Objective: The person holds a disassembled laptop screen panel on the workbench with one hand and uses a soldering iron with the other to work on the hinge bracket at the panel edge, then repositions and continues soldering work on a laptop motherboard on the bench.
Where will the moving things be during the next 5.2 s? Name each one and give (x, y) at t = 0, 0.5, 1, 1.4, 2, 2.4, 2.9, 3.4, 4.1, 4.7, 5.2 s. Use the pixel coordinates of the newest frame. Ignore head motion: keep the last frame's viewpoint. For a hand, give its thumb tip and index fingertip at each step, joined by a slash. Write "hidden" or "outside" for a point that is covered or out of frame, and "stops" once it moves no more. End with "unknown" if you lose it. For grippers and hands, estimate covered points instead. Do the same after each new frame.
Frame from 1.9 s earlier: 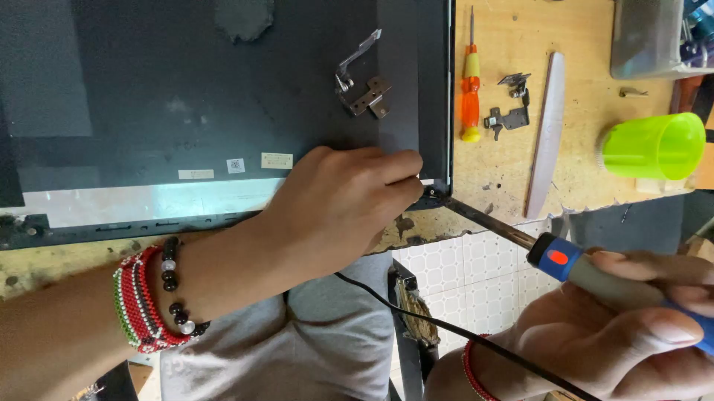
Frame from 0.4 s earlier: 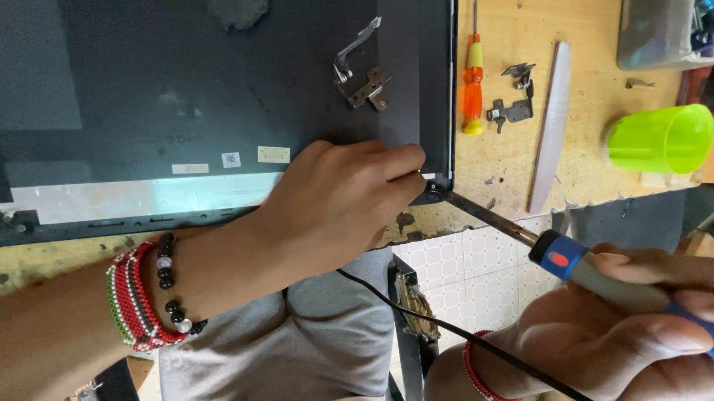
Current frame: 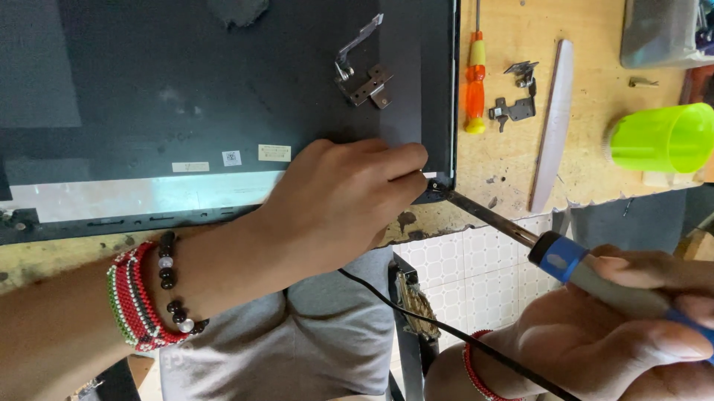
left hand: (379, 190)/(399, 195) (383, 192)/(399, 196) (386, 187)/(403, 192) (377, 186)/(399, 195) (393, 187)/(395, 199) (391, 188)/(394, 200) (394, 191)/(409, 190) (382, 192)/(404, 191) (380, 197)/(399, 197) stops
right hand: (700, 318)/(654, 311) (691, 334)/(668, 298) (684, 336)/(672, 305) (678, 343)/(665, 312) (692, 343)/(675, 304) (688, 345)/(667, 309) (685, 350)/(667, 307) (692, 345)/(664, 311) (691, 345)/(669, 305) (697, 333)/(666, 294) (681, 337)/(701, 276)

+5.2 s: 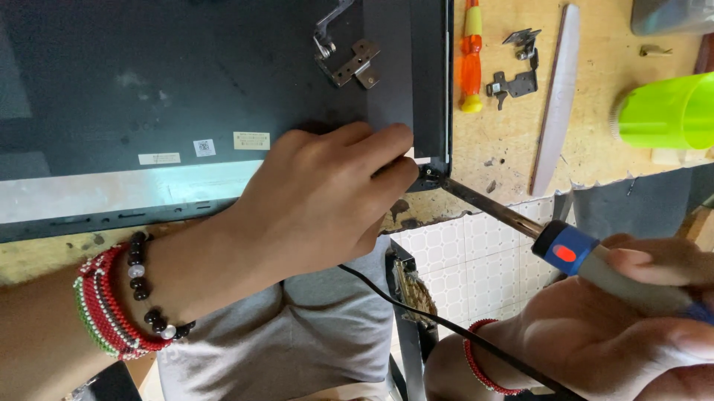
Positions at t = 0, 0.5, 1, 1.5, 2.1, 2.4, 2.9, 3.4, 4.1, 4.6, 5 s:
left hand: (373, 187)/(394, 178) (376, 181)/(397, 175) (394, 176)/(403, 174) (389, 170)/(397, 175) (384, 173)/(391, 182) (383, 174)/(390, 181) (382, 185)/(401, 173) (370, 198)/(411, 167) (375, 193)/(395, 173) (361, 185)/(393, 179) (360, 184)/(392, 178)
right hand: (701, 334)/outside (713, 330)/(690, 267) (713, 335)/(676, 276) (712, 338)/(684, 277) (695, 335)/outside (702, 340)/(693, 275) (705, 326)/(706, 265) (700, 333)/(694, 268) (701, 341)/(676, 264) (701, 345)/(639, 293) (701, 341)/(648, 291)

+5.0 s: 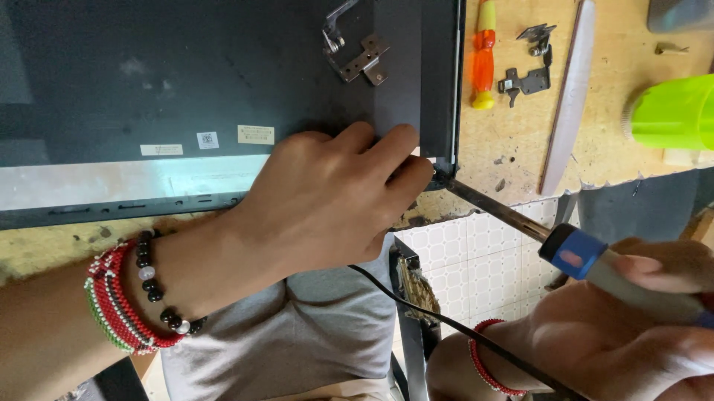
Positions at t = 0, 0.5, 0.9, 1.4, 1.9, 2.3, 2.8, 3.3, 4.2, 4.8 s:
blue and grey soldering iron: (579, 255) (580, 254) (593, 257) (581, 252) (580, 253) (581, 253) (585, 254) (586, 253) (586, 253) (602, 264)
left hand: (369, 181)/(402, 176) (370, 181)/(403, 173) (385, 169)/(398, 179) (392, 177)/(414, 164) (401, 171)/(410, 171) (407, 176)/(414, 170) (394, 171)/(401, 180) (397, 175)/(409, 173) (392, 175)/(407, 177) (395, 182)/(427, 181)
right hand: outside/(664, 295) outside/(638, 312) outside/(642, 310) outside/(656, 299) (712, 342)/(637, 297) (709, 343)/(651, 290) outside/(649, 300) (712, 348)/(645, 287) outside/(649, 298) outside

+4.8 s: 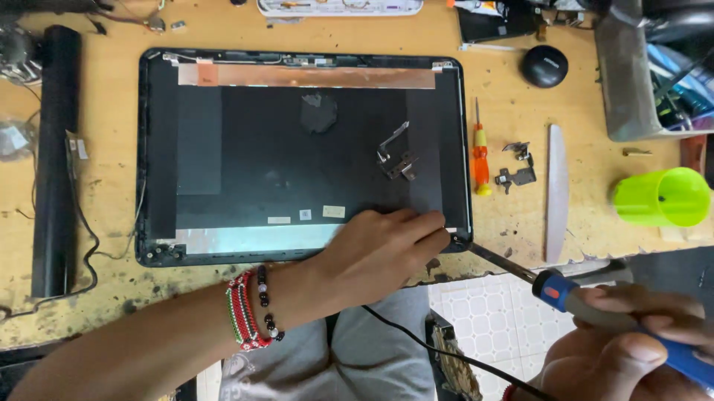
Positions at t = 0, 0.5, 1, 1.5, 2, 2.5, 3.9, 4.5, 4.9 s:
left hand: (418, 243)/(441, 242) (407, 248)/(439, 245) (409, 246)/(434, 249) (415, 242)/(437, 245) (421, 239)/(435, 243) (411, 247)/(433, 241) (430, 232)/(430, 224) stops
right hand: (651, 340)/(651, 321) (646, 343)/(660, 329) (644, 343)/(671, 336) (642, 340)/(663, 329) (638, 344)/(663, 330) (639, 343)/(660, 328) stops

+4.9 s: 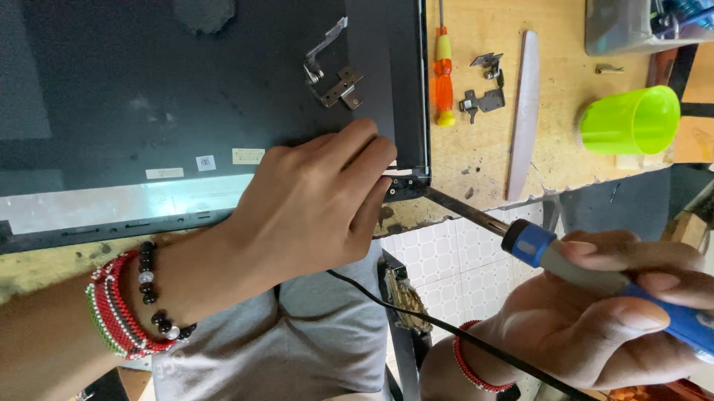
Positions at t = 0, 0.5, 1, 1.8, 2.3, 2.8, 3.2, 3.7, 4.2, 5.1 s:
blue and grey soldering iron: (535, 246) (533, 247) (534, 248) (531, 250) (536, 250) (529, 251) (527, 252) (527, 251) (532, 250) (615, 272)
left hand: (383, 178)/(384, 167) (383, 177)/(386, 164) (384, 178)/(388, 164) (383, 176)/(385, 167) (380, 177)/(383, 168) (381, 177)/(385, 166) (379, 178)/(380, 171) (380, 175)/(385, 165) (382, 175)/(386, 162) (350, 135)/(345, 131)
right hand: (650, 314)/(657, 291) (648, 313)/(652, 292) (651, 313)/(650, 291) (645, 318)/(648, 296) (654, 322)/(650, 302) (643, 327)/(646, 305) (641, 329)/(640, 302) (637, 322)/(640, 298) (639, 327)/(645, 302) outside/(711, 304)

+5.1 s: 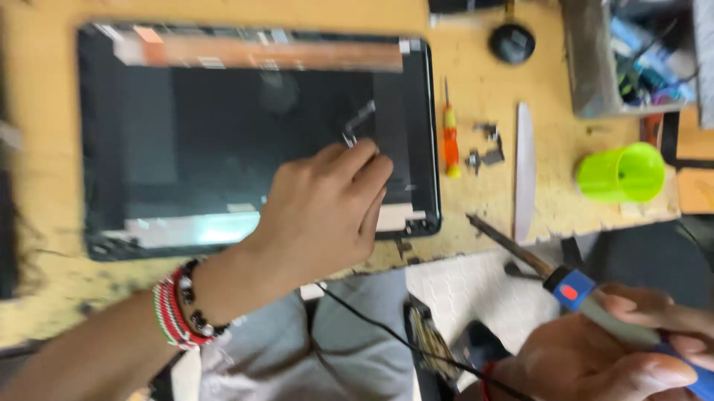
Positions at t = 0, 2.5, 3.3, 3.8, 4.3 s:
blue and grey soldering iron: (578, 293) (648, 278) (650, 266) (629, 260) (623, 295)
metal hinge bracket with long arm: (355, 134) (439, 233) (435, 235) (428, 227) (425, 223)
left hand: (374, 188)/(370, 186) (439, 259)/(425, 264) (438, 261)/(414, 268) (432, 248)/(409, 262) (429, 243)/(410, 255)
right hand: (672, 359)/(656, 320) outside outside/(699, 327) (686, 342)/(655, 284) (654, 311)/(617, 328)

